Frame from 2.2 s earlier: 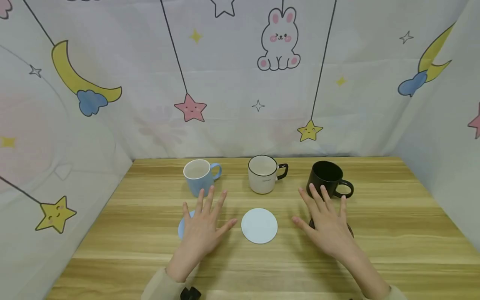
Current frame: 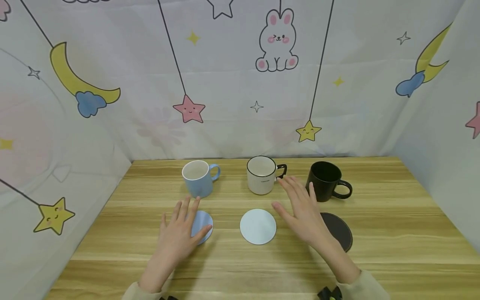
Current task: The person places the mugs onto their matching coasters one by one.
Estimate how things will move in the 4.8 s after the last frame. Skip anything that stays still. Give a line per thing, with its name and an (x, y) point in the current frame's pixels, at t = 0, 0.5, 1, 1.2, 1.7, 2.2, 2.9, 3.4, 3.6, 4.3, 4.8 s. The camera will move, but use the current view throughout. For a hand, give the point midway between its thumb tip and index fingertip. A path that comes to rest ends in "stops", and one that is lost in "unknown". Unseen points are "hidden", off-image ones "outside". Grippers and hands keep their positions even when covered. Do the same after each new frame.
left hand: (202, 210) (198, 213) (194, 215) (193, 217) (190, 222) (189, 226) (188, 228) stops
right hand: (270, 190) (265, 186) (261, 183) (258, 183) (251, 179) (246, 176) (239, 174) (234, 173) (231, 172) (222, 171) (218, 167)

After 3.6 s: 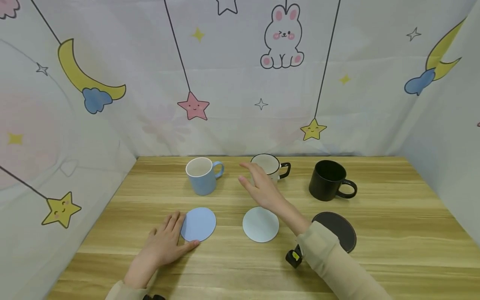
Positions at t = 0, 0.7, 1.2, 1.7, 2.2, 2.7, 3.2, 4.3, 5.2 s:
right hand: (235, 169) (225, 168) (221, 165) (219, 164) (217, 160) (216, 157) (215, 158) (209, 161) (209, 163)

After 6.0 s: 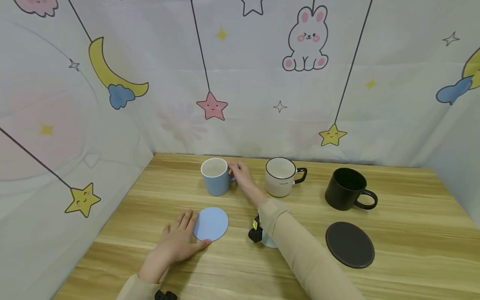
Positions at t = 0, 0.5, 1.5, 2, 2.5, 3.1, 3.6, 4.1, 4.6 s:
right hand: (225, 166) (229, 168) (231, 169) (233, 168) (236, 168) (238, 170) (240, 172) (238, 173) (236, 175)

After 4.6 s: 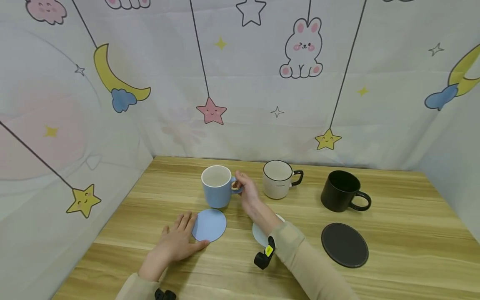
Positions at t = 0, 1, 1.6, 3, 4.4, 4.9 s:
light blue mug: (217, 187) (211, 195) (209, 201) (205, 212) stops
right hand: (234, 176) (229, 182) (228, 188) (224, 196) stops

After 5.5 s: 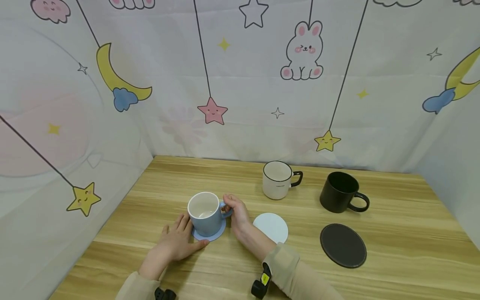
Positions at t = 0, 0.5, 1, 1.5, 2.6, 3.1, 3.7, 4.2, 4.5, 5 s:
left hand: (198, 226) (198, 226) (198, 226) (196, 227) (197, 238) (201, 244) (209, 247) (216, 244) (223, 243) (235, 238)
right hand: (223, 199) (221, 199) (220, 196) (229, 194) (242, 195) (251, 195) (258, 194) (264, 191) (267, 190) (270, 190)

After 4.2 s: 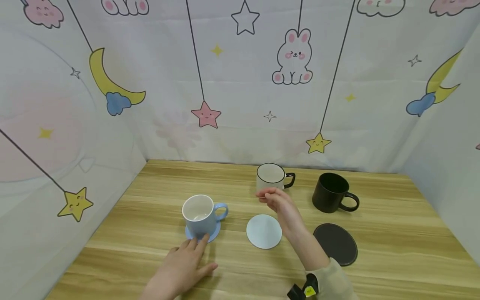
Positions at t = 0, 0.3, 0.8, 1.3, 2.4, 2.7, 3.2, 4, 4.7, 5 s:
left hand: (210, 247) (218, 245) (230, 239) (232, 233) (244, 229) (245, 227) stops
right hand: (258, 192) (261, 191) (264, 191) (269, 189) (277, 184) (281, 180) (284, 175) (286, 170) (283, 172) (281, 172)

